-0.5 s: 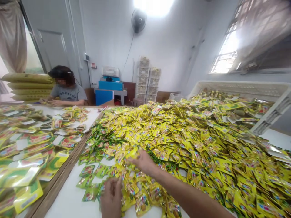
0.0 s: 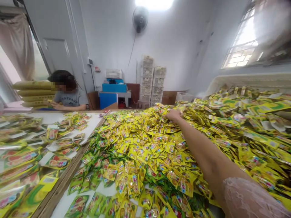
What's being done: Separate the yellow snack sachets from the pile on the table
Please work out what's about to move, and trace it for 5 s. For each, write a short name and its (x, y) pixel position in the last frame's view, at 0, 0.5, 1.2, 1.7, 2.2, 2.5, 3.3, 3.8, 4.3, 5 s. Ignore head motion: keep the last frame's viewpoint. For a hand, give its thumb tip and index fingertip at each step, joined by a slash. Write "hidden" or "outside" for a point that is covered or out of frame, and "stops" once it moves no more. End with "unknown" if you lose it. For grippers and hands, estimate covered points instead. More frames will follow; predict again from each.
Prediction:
small yellow snack carton: (165, 113) (155, 141) outside outside outside outside outside outside hidden hidden
right hand: (160, 113)/(165, 113) (156, 146)/(156, 144) outside outside outside outside outside outside (153, 181)/(147, 179) outside

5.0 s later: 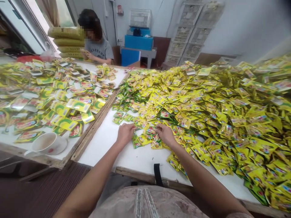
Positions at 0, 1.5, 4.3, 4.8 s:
small yellow snack carton: hidden hidden (129, 82) (143, 120)
right hand: (152, 128)/(155, 131) (140, 137)/(142, 128) (132, 83)/(131, 82) (151, 125)/(146, 120)

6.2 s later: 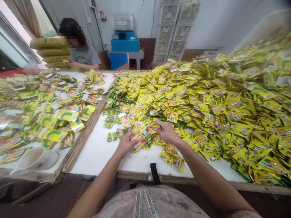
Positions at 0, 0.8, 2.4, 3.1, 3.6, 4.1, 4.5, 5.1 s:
small yellow snack carton: (140, 142) (130, 148) hidden hidden hidden hidden hidden hidden
small yellow snack carton: (126, 120) (126, 120) (118, 129) (105, 136) (114, 148) stops
yellow snack sachet: (153, 128) (138, 135) hidden hidden hidden hidden hidden hidden
green snack sachet: hidden hidden hidden (118, 132) (122, 131) (123, 141) (123, 142) hidden
yellow snack sachet: hidden hidden hidden hidden hidden hidden (138, 127) (123, 132)
left hand: (141, 138)/(138, 137) (134, 143)/(132, 138) unknown
right hand: (153, 129)/(152, 127) (139, 139)/(136, 132) (116, 133)/(118, 125) (117, 130)/(117, 123) (119, 129)/(124, 130) (120, 137)/(125, 137) (135, 124)/(137, 125) (122, 130)/(129, 130)

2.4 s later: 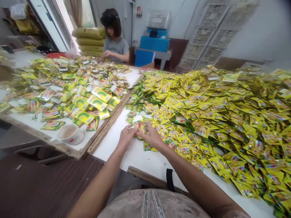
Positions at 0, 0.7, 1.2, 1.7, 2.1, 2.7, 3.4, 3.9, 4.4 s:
small yellow snack carton: (140, 127) (127, 131) (133, 145) (135, 148) (136, 148) (134, 147) (137, 145) (135, 145) (98, 94)
green snack sachet: hidden (140, 130) (147, 130) (147, 141) (147, 142) hidden hidden hidden hidden
yellow snack sachet: hidden hidden hidden hidden (163, 131) (148, 132) (142, 135) hidden hidden
right hand: (140, 131)/(143, 123) (140, 128)/(140, 121) (145, 128)/(149, 130) (145, 137)/(149, 138) (160, 127)/(161, 128) (149, 130)/(154, 131) (145, 134)/(146, 135) (137, 140)/(141, 137) (151, 111)/(151, 109)

